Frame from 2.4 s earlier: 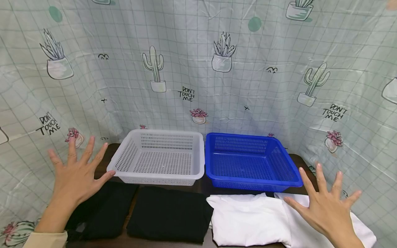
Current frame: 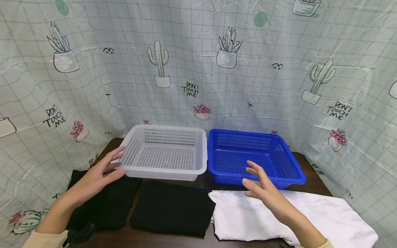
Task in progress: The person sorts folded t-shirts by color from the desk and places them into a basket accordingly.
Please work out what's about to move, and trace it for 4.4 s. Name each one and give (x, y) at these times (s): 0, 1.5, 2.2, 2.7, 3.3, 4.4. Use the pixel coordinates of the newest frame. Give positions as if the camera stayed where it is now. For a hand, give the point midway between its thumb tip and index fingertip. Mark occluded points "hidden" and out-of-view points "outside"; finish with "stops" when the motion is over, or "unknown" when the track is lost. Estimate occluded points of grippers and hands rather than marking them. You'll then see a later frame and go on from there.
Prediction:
folded black t-shirt: (172, 209) (172, 209) (165, 208) (163, 206) (156, 189) (160, 143)
left hand: (127, 156) (149, 186) (154, 194) (152, 190) (141, 174) (148, 133)
right hand: (246, 169) (209, 193) (188, 198) (186, 196) (182, 179) (182, 137)

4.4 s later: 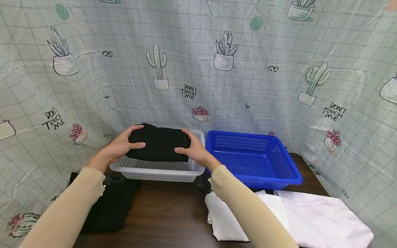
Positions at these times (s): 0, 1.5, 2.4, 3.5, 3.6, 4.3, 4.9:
folded black t-shirt: (158, 144) (161, 151) (162, 156) stops
left hand: (147, 134) (153, 144) (152, 150) (151, 154) (151, 154) (146, 147) (103, 150)
right hand: (181, 139) (181, 146) (181, 151) (180, 155) (180, 155) (177, 151) (161, 161)

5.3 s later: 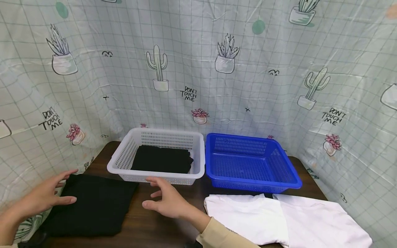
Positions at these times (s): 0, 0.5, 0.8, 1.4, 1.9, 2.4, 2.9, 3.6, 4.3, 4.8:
folded black t-shirt: (91, 205) (91, 205) (98, 207) (104, 208) (102, 213) (107, 190) (141, 156) (159, 148) (159, 152) (159, 154)
left hand: (82, 180) (84, 190) (89, 194) (95, 196) (95, 196) (96, 172) (126, 145) (149, 138) (151, 143) (151, 147)
right hand: (147, 189) (139, 198) (138, 196) (131, 196) (128, 196) (137, 175) (165, 146) (178, 141) (177, 146) (176, 149)

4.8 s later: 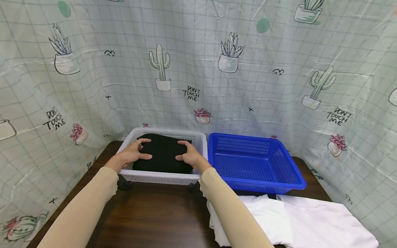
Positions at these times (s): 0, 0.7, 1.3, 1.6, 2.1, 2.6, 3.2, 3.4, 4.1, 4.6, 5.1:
folded white t-shirt: (256, 219) (256, 219) (256, 219) (256, 219) (256, 219) (256, 219) (256, 219) (256, 219) (250, 220) (244, 219) (245, 220)
left hand: (154, 147) (154, 151) (153, 154) (153, 154) (154, 155) (155, 146) (196, 182) (206, 194) (218, 205) (216, 205) (223, 209)
right hand: (179, 149) (179, 151) (179, 153) (179, 153) (180, 153) (187, 157) (267, 186) (282, 199) (273, 205) (260, 207) (256, 208)

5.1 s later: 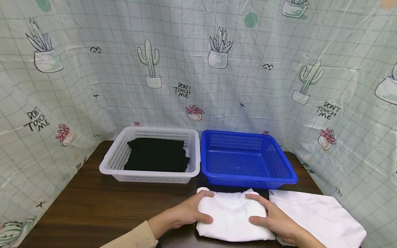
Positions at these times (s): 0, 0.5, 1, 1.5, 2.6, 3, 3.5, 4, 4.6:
folded white t-shirt: (234, 216) (252, 194) (254, 160) (249, 156) (244, 156) (243, 159) (242, 161) stops
left hand: (215, 206) (229, 183) (234, 151) (231, 148) (227, 150) (229, 151) (229, 154) stops
right hand: (248, 203) (269, 181) (269, 152) (262, 149) (256, 151) (255, 153) (254, 156) (255, 159) (256, 160)

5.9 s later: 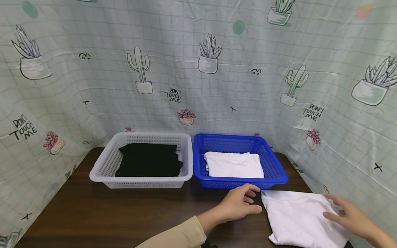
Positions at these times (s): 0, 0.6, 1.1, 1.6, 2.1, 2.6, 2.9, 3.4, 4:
folded pale pinkish-white t-shirt: (302, 220) (297, 219) (288, 219) (283, 221) (277, 219) (274, 218) (278, 213) (275, 192) (247, 159)
left hand: (261, 198) (268, 211) (267, 212) (263, 212) (259, 210) (258, 210) (261, 204) (256, 181) (234, 150)
right hand: (320, 202) (316, 207) (303, 205) (300, 208) (291, 203) (286, 205) (290, 198) (291, 175) (261, 151)

